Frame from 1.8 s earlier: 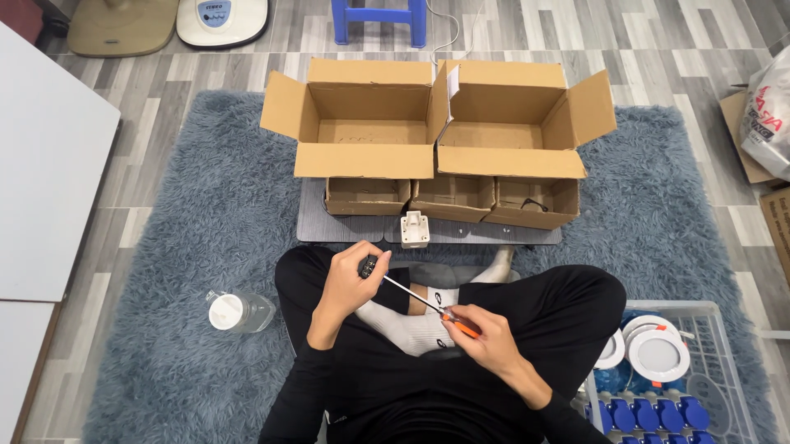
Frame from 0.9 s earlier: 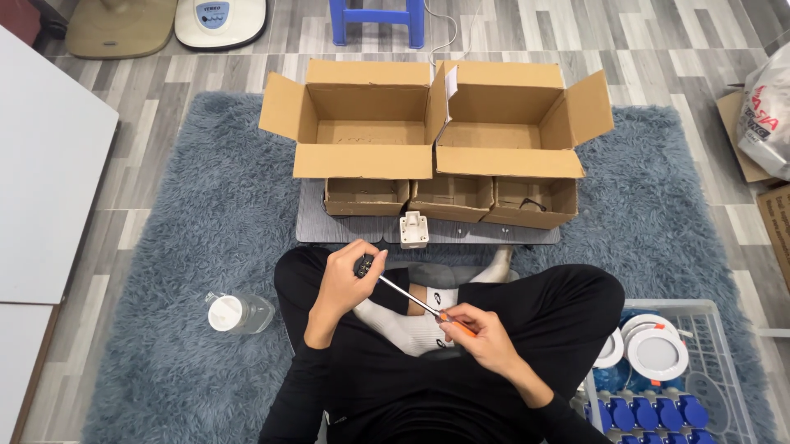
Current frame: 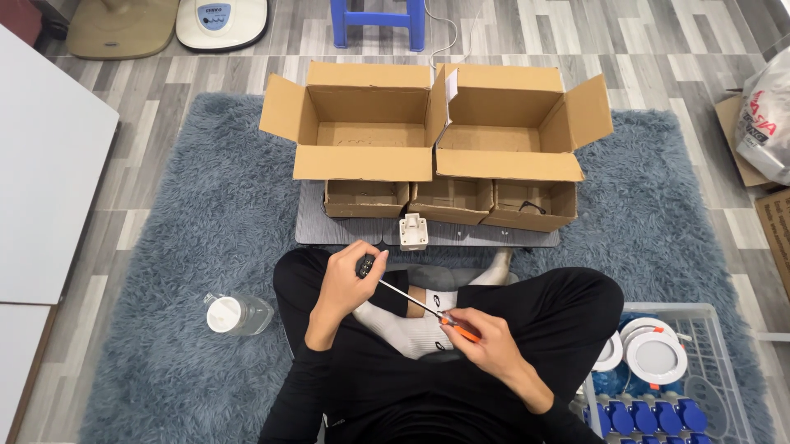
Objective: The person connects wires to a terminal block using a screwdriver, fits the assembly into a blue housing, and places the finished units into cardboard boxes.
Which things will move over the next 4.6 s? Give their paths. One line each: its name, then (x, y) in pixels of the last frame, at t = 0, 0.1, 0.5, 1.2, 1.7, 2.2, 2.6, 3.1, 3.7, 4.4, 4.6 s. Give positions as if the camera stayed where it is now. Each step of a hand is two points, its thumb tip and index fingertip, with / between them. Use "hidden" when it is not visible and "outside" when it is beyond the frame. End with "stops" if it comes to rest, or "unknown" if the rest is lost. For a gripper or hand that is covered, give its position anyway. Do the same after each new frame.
orange-handled screwdriver: (433, 312) (431, 315) (429, 317) (424, 323) (423, 326) stops
right hand: (445, 330)/(445, 317) (446, 329)/(439, 325) (443, 331)/(435, 328) (437, 337)/(426, 339) (437, 337)/(427, 340) (438, 337)/(425, 346) (436, 341)/(428, 338) (437, 339)/(426, 347) (439, 340)/(429, 350) (438, 340)/(426, 354) (436, 341)/(424, 346)

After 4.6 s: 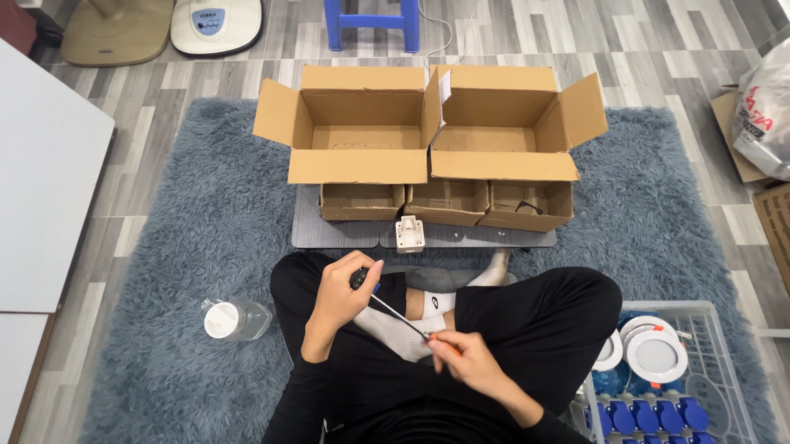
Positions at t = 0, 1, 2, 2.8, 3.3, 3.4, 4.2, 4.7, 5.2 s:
orange-handled screwdriver: (421, 333) (458, 321) (435, 273) stops
blue flip-lid socket with black terminal block: (360, 279) (369, 272) (427, 306) stops
left hand: (380, 267)/(377, 275) (380, 273)/(380, 256) (419, 281)/(439, 288) (418, 279)/(435, 295) (421, 283)/(440, 307) (422, 284)/(439, 309) (422, 288)/(444, 314) (421, 288)/(445, 305) (420, 285)/(443, 304)
right hand: (434, 343)/(422, 348) (455, 328)/(456, 311) (416, 320)/(424, 279) (415, 327)/(428, 288) (452, 309)/(437, 294) (461, 302)/(440, 294) (463, 297)/(442, 297) (458, 305)/(442, 297) (448, 312)/(438, 293)

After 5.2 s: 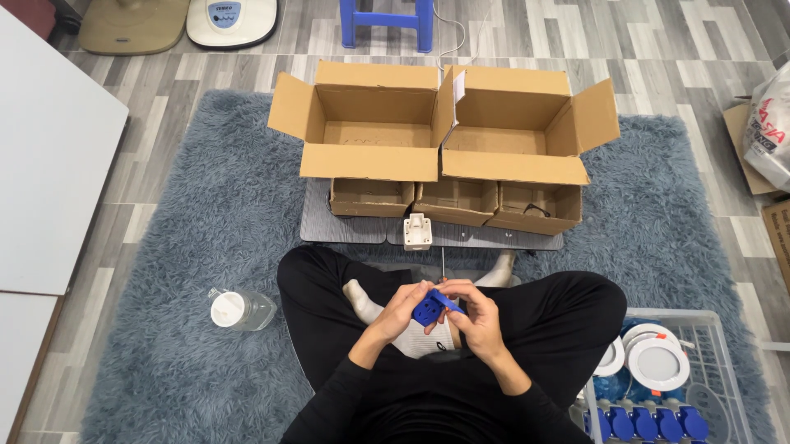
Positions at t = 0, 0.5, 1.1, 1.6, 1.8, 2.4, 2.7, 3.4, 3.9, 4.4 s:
blue flip-lid socket with black terminal block: (432, 307) (431, 305) (430, 305) (431, 306) (429, 302) (432, 289) stops
left hand: (425, 281)/(447, 301) (423, 278)/(442, 300) (423, 276)/(442, 299) (424, 274)/(443, 295) (426, 276)/(444, 290) (442, 308)/(438, 274) (425, 293)/(429, 268) (428, 295)/(428, 268) (424, 292)/(426, 269) (434, 306)/(431, 275)
right hand: (452, 310)/(443, 290) (439, 317)/(438, 290) (433, 320)/(436, 291) (426, 328)/(435, 286) (418, 320)/(436, 281) (444, 296)/(442, 274) (435, 303)/(439, 276) (440, 302)/(439, 280) stops

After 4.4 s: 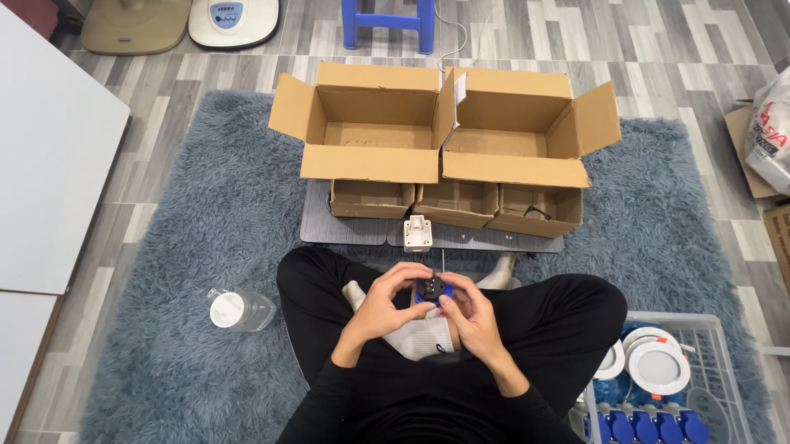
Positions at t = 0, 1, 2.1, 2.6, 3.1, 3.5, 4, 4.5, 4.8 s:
blue flip-lid socket with black terminal block: (432, 290) (429, 290) (427, 292) (419, 265) (379, 85) (389, 70) stops
white square plastic housing: (417, 234) (417, 234) (417, 234) (417, 234) (417, 234) (417, 234) (417, 234) (435, 240) (435, 241)
left hand: (434, 306)/(432, 275) (433, 304)/(432, 275) (432, 311)/(435, 284) (416, 272)/(414, 248) (381, 126)/(370, 99) (386, 164)/(387, 158) (417, 203)/(398, 172) (442, 231)/(430, 193) (442, 230)/(429, 202)
right hand: (443, 299)/(440, 278) (434, 308)/(438, 272) (441, 301)/(438, 279) (444, 291)/(447, 265) (452, 248)/(456, 227) (454, 219)/(460, 204) (451, 204)/(451, 201) (447, 207)/(445, 205) (442, 204)/(438, 200)

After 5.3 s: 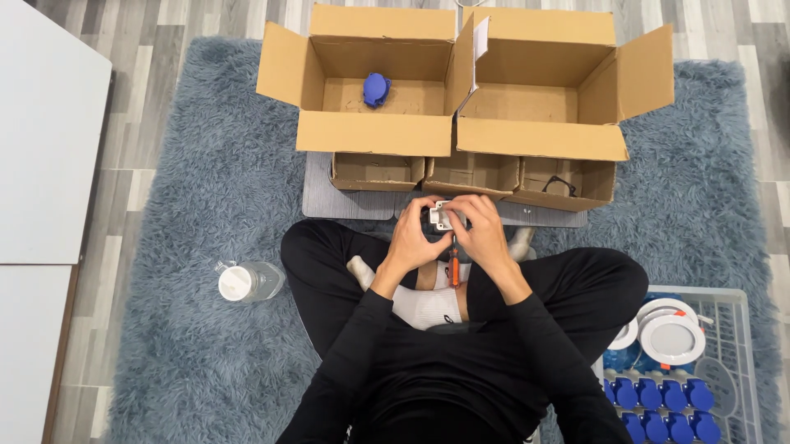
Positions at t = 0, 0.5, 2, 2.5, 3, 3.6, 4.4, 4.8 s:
right hand: (449, 210)/(445, 208) (447, 210)/(445, 206) (444, 206)/(439, 204) (444, 211)/(440, 209) (444, 214)/(440, 211) (443, 214)/(438, 211) (436, 221)/(438, 212) (439, 214)/(438, 211)

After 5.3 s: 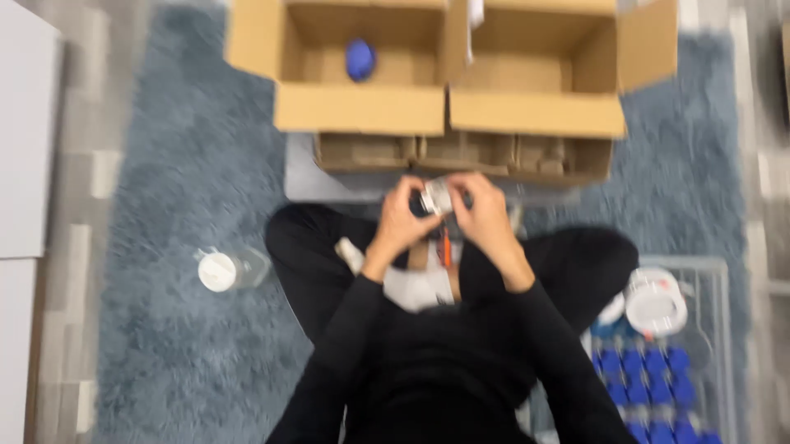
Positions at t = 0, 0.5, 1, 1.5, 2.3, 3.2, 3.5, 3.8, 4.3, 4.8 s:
left hand: (442, 214)/(424, 188) (462, 222)/(451, 169) (461, 218)/(445, 168) (454, 209)/(433, 170) (450, 220)/(434, 177) (451, 223)/(435, 182) stops
right hand: (451, 189)/(448, 182) (461, 186)/(462, 179) (473, 183)/(473, 175) (479, 179)/(476, 171) (472, 193)/(471, 186) (472, 195)/(469, 187) (468, 194)/(465, 186) (451, 196)/(447, 191) (441, 204)/(437, 204) (439, 207)/(433, 208)

